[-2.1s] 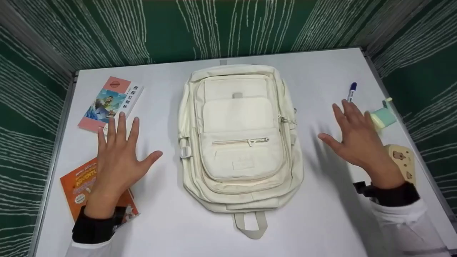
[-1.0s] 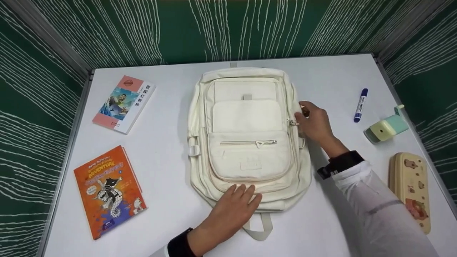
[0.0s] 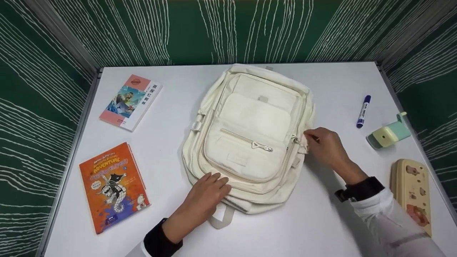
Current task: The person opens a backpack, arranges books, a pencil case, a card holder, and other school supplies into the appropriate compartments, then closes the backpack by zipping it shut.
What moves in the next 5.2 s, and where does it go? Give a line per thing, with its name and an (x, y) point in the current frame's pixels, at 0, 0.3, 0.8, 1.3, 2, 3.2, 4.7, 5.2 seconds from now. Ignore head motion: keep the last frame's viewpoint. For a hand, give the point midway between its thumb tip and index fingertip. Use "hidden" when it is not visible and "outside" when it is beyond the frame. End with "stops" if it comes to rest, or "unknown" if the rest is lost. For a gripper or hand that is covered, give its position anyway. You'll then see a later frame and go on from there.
cream backpack: (249, 137) (248, 135) (250, 133) (252, 131) (257, 126) (259, 122) stops
left hand: (231, 190) (222, 184) (208, 172) (203, 156) (204, 137) (209, 119) (258, 187) (248, 183)
right hand: (315, 134) (318, 139) (313, 149) (309, 160) (302, 167) (297, 169) (296, 165) (297, 165)

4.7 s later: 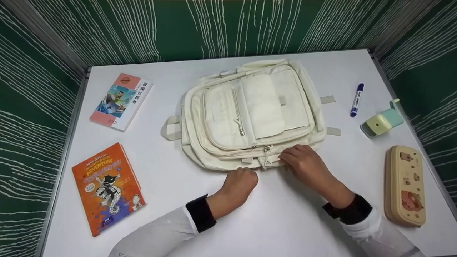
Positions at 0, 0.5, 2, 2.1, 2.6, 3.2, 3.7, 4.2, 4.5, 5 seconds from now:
left hand: (255, 181) (244, 177) (192, 149) (192, 149) (195, 170) (221, 191) (235, 193) (233, 189) (222, 185) (199, 167)
right hand: (292, 157) (292, 157) (295, 158) (295, 158) (303, 154) (310, 137) (295, 144) (256, 174) (261, 174) (270, 177)

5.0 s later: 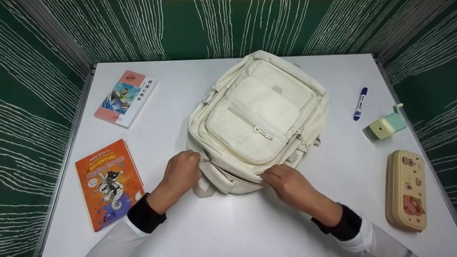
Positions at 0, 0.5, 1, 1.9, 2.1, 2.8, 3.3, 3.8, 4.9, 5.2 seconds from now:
left hand: (202, 165) (190, 142) (183, 154) (201, 181) (205, 181) (207, 179) (193, 166) (191, 140) (184, 129) (156, 150)
right hand: (273, 177) (274, 179) (282, 177) (307, 158) (309, 155) (259, 166) (268, 170) (268, 171) (268, 169) (269, 162)

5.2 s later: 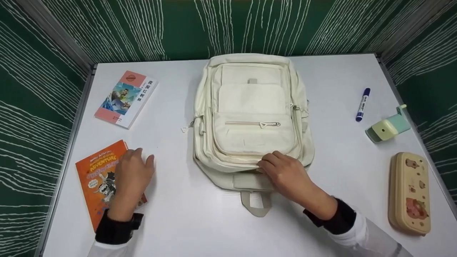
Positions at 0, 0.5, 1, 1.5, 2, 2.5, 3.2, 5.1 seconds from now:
orange book: (107, 183) (111, 180) (110, 181) (108, 183) (127, 186) (177, 202) (245, 179) hidden
left hand: (156, 152) (118, 180) (116, 187) (111, 194) (116, 192) (168, 191) (232, 159) (243, 137)
right hand: (269, 164) (271, 145) (276, 129) (275, 123) (273, 121) (275, 120) (272, 124) (272, 136)

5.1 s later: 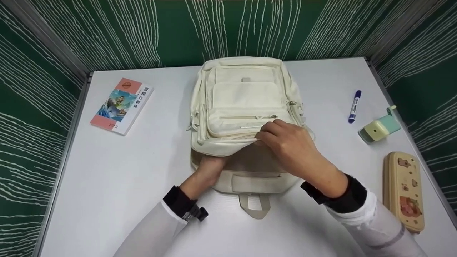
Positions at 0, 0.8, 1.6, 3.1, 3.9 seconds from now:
pink and white book: (122, 106) (122, 106) (124, 105) (121, 113) (144, 125)
left hand: (239, 140) (160, 128) (122, 112) (118, 123) (143, 136)
right hand: (267, 138) (265, 150) (266, 159) (265, 155) (267, 143)

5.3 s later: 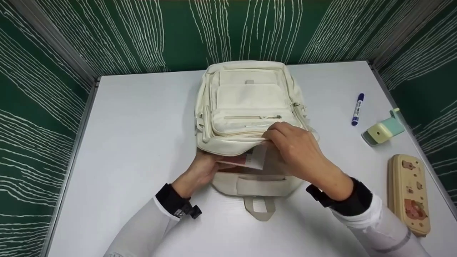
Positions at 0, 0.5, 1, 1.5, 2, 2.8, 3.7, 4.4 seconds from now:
cream backpack: (252, 128) (252, 128) (252, 129) (253, 129) (252, 129) (243, 134) stops
right hand: (275, 138) (272, 145) (270, 151) (269, 169) (272, 178) (311, 120) (307, 135) (301, 154)

